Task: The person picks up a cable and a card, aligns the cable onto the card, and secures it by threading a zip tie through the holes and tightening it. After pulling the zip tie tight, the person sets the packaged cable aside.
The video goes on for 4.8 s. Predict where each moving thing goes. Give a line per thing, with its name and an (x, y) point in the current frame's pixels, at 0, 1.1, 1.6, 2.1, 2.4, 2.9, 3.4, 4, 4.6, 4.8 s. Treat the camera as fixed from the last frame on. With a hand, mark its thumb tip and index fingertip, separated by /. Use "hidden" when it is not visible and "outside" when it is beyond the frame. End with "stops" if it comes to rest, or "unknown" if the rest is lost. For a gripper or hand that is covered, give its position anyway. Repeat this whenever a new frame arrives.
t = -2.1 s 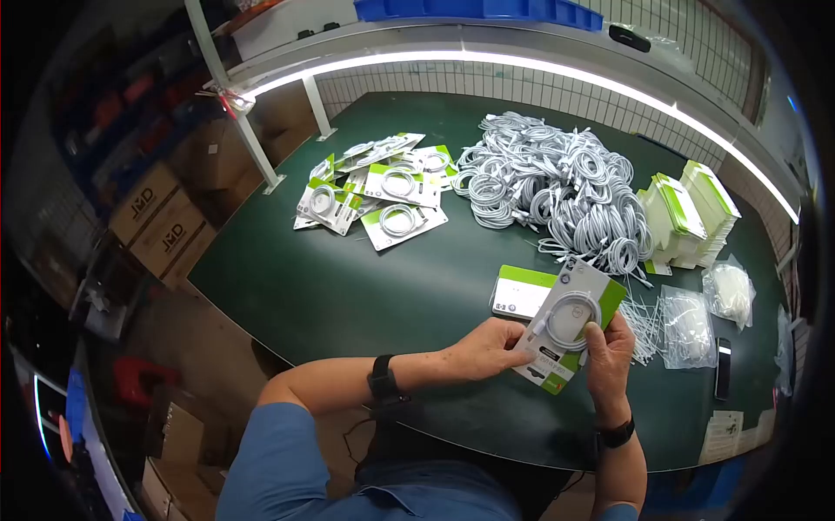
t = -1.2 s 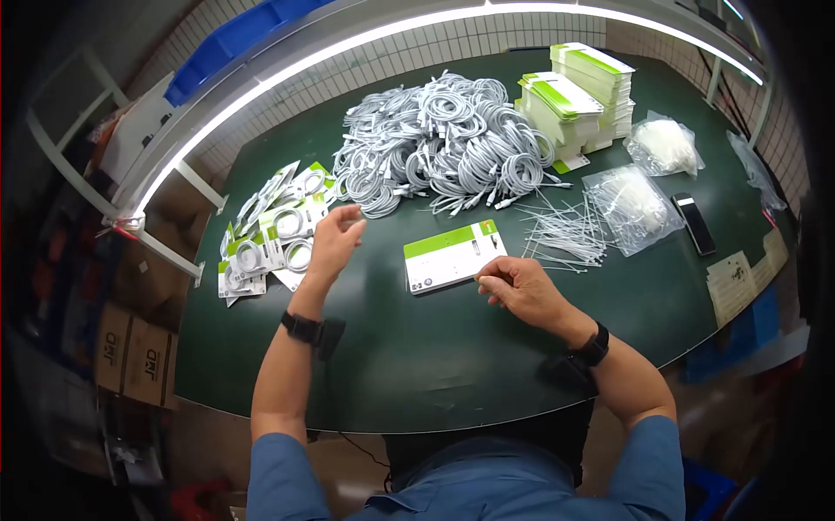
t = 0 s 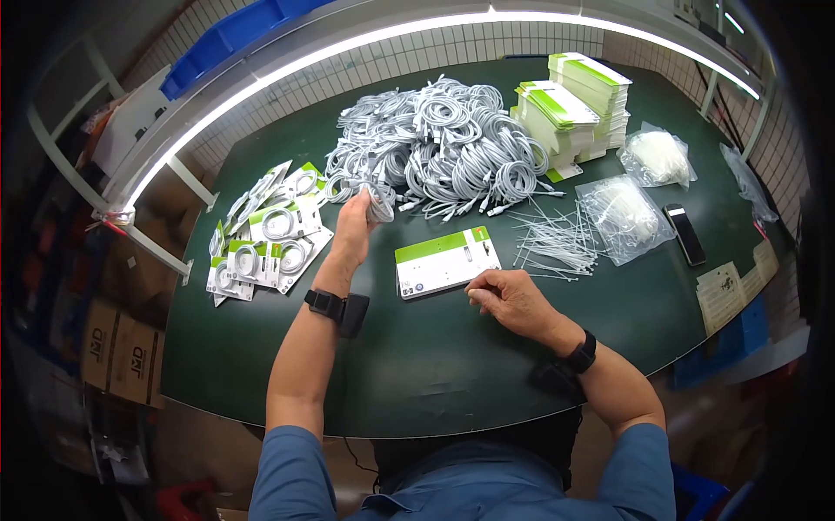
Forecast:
coiled white USB cable: (377, 203) (466, 296) (458, 304) (494, 226) (471, 252) (478, 270) (456, 291) (457, 307) (465, 307) (464, 310)
left hand: (363, 186)/(376, 198) (465, 279)/(466, 276) (462, 280)/(463, 269) (478, 280)/(489, 271) (455, 268)/(485, 257) (426, 259)/(465, 256) (430, 252)/(451, 248) (462, 285)/(467, 282) (461, 307)/(462, 290) (458, 310)/(458, 293)
right hand: (471, 293)/(469, 294) (502, 259)/(491, 259) (471, 300)/(462, 298) (528, 225)/(509, 220) (497, 252)/(479, 251) (501, 252)/(484, 258) (470, 284)/(460, 297) (472, 304)/(474, 328) (466, 312)/(477, 316) (470, 319)/(483, 325)

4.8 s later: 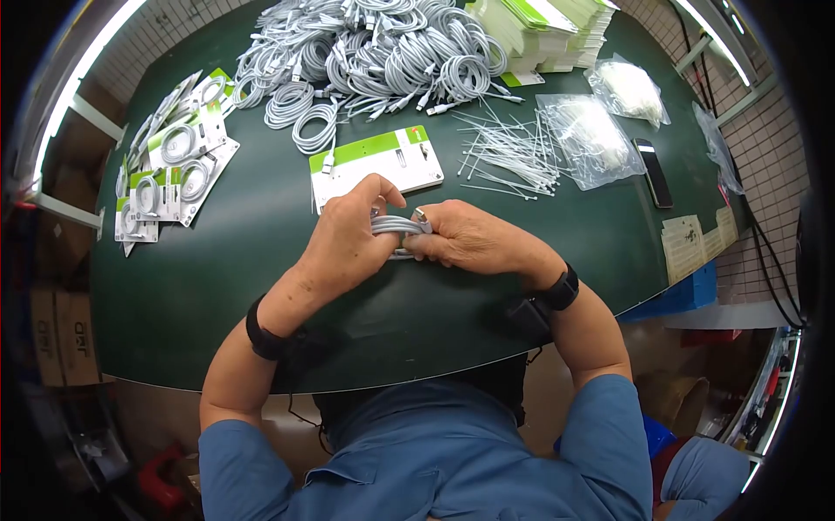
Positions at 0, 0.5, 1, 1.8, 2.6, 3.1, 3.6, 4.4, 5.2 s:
coiled white USB cable: (398, 232) (398, 224) (408, 171) (399, 177) (403, 202) (415, 213) (413, 201) (441, 151) (452, 138)
left hand: (390, 231)/(390, 209) (400, 220)/(399, 194) (437, 239)/(447, 168) (418, 227)/(425, 213) (399, 245)/(419, 236) (411, 248)/(423, 240) (397, 242)/(415, 236) (381, 204)/(375, 151) (361, 188)/(364, 154)
right hand: (406, 244)/(423, 250) (404, 235)/(415, 247) (430, 179)/(426, 212) (432, 187)/(419, 157) (428, 239)/(412, 212) (436, 247)/(427, 226) (440, 239)/(432, 216) (448, 189)/(452, 169) (457, 167)/(455, 151)

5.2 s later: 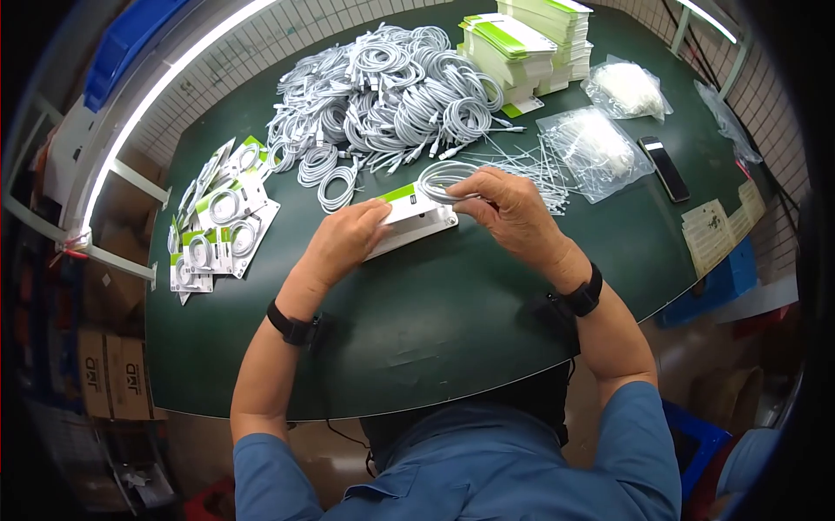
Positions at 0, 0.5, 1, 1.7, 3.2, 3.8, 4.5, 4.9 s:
coiled white USB cable: (450, 182) (412, 214) (409, 224) (396, 261) (398, 249) (377, 234) (344, 218) (377, 247)
green-white backing card: (403, 206) (418, 274) (402, 277) (390, 274) (380, 254) (376, 237) (357, 221) (375, 248)
white zip tie: hidden hidden hidden hidden hidden hidden (478, 218) (481, 163)
left hand: (387, 235)/(386, 205) (397, 290)/(399, 281) (400, 319)/(390, 293) (396, 296)/(408, 276) (387, 255)/(393, 248) (365, 236)/(368, 226) (334, 223)/(335, 216) (361, 252)/(363, 232)
right hand: (459, 207)/(454, 193) (431, 242)/(421, 228) (422, 252)/(412, 242) (423, 291)/(410, 283) (406, 293)/(404, 274) (437, 240)/(428, 225) (494, 228)/(499, 214) (493, 168)/(485, 168)

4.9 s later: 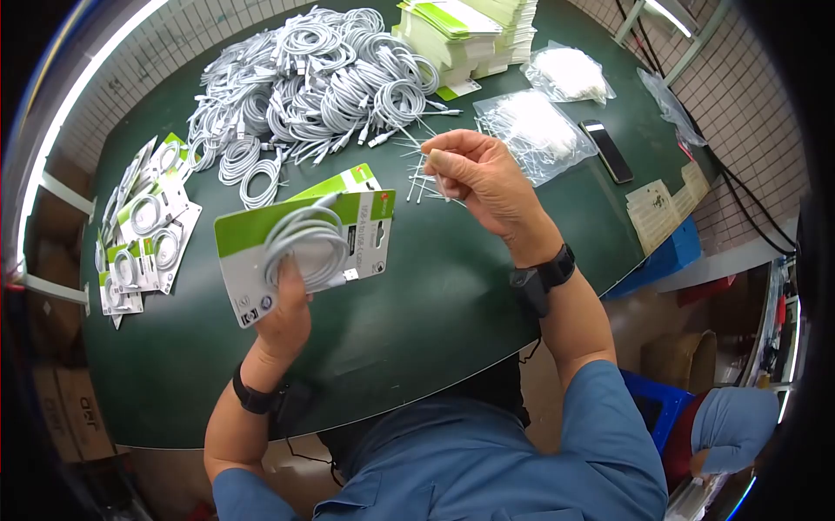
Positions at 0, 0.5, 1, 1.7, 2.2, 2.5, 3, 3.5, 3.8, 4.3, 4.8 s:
coiled white USB cable: (307, 249) (367, 304) hidden hidden hidden hidden hidden (300, 204) (314, 196) (321, 200) (321, 204)
green-white backing card: (305, 250) (363, 291) (415, 361) (411, 370) (411, 370) (412, 370) (404, 343) (302, 202) (311, 194) (318, 197) (317, 201)
white zip tie: (420, 148) (410, 170) (436, 247) (416, 298) (409, 297) (409, 325) (362, 299) (320, 275) (333, 265) stops
left hand: (290, 256)/(290, 233) (358, 307)/(355, 277) (395, 361)/(418, 346) (395, 364)/(421, 351) (398, 363)/(418, 348) (400, 366)/(419, 348) (397, 332)/(404, 304) (290, 213)/(295, 206) (312, 218)/(299, 195) (309, 204)/(307, 197) (309, 205)/(309, 201)
right hand: (434, 153)/(425, 154) (417, 182)/(404, 169) (409, 272)/(402, 256) (409, 314)/(389, 298) (401, 314)/(390, 303) (408, 332)/(391, 323) (388, 248)/(371, 210) (348, 286)/(336, 284) (362, 268)/(349, 267) (361, 244)/(359, 233) (361, 241)/(361, 236)

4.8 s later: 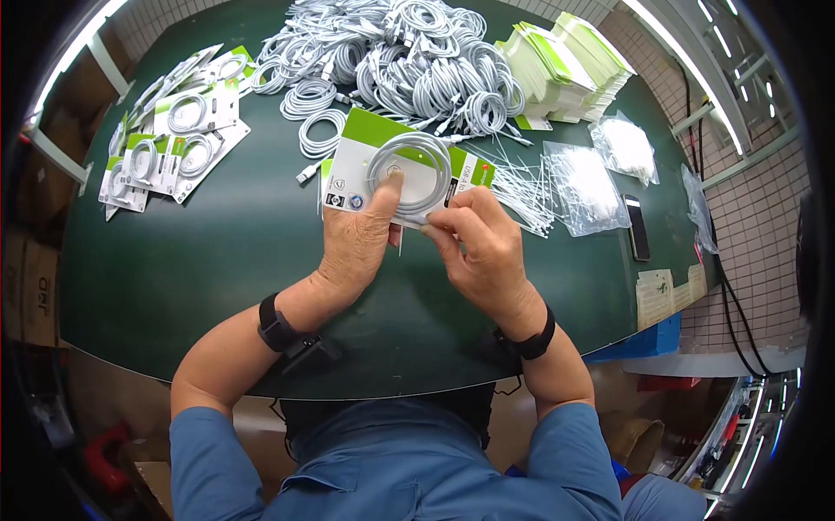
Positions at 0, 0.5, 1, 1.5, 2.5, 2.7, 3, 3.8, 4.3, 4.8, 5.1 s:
coiled white USB cable: (410, 176) (416, 173) (424, 182) (430, 179) (434, 174) (435, 173) (432, 173) (446, 191) stops
green-white backing card: (407, 172) (409, 169) (416, 177) (421, 177) (428, 167) (427, 166) (425, 167) (439, 185) stops
white zip tie: (401, 242) (401, 241) (408, 237) (420, 224) (417, 249) (415, 255) (414, 256) (452, 197) (447, 203) (440, 247) (439, 245)
left hand: (400, 172)/(395, 168) (406, 173)/(397, 166) (410, 190)/(400, 177) (415, 185)/(414, 175) (414, 182)/(415, 158) (417, 180)/(418, 164) (413, 177)/(415, 159) (428, 202)/(432, 191) (427, 220)/(441, 195) (426, 213)/(428, 186) (427, 197)/(429, 178)
right hand: (431, 227)/(438, 222) (441, 228)/(442, 221) (425, 244)/(416, 237) (426, 227)/(427, 223) (421, 249)/(421, 246) (417, 265)/(415, 261) (416, 269)/(416, 268) (443, 216)/(454, 207) (455, 214)/(442, 197) (451, 243)/(447, 239) (450, 239)/(449, 237)

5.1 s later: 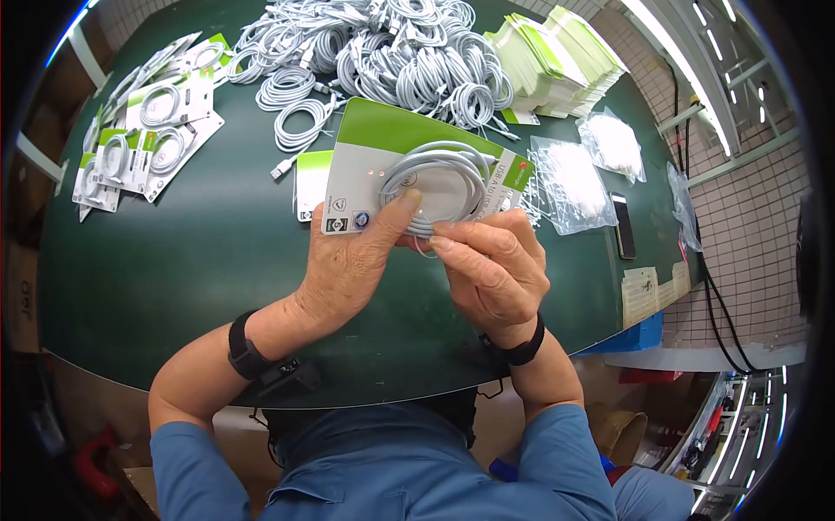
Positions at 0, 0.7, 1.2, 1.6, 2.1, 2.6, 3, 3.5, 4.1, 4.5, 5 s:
coiled white USB cable: (434, 188) (432, 187) (431, 187) (429, 188) (428, 188) (427, 186) (433, 194) (426, 190) (426, 195) (425, 186) (461, 241)
green-white backing card: (424, 177) (422, 177) (421, 178) (421, 179) (420, 178) (419, 176) (425, 184) (420, 184) (422, 188) (419, 182) (459, 228)
white zip tie: (425, 250) (423, 252) (422, 251) (420, 253) (418, 252) (415, 251) (425, 238) (415, 235) (413, 237) (417, 230) (437, 278)
left hand: (413, 197)/(414, 176) (413, 218)/(418, 184) (412, 198)/(414, 181) (406, 225)/(423, 193) (407, 213)/(420, 185) (402, 196)/(412, 180) (414, 214)/(428, 201) (403, 231)/(419, 200) (398, 235)/(414, 198) (402, 227)/(413, 195) (437, 247)/(447, 221)
right hand: (437, 243)/(437, 243) (432, 246)/(430, 244) (435, 244)/(431, 240) (435, 253)/(429, 245) (432, 250)/(427, 241) (425, 245)/(421, 244) (438, 230)/(437, 229) (434, 234)/(431, 229) (429, 233)/(428, 230) (433, 226)/(433, 224) (493, 236)/(472, 214)

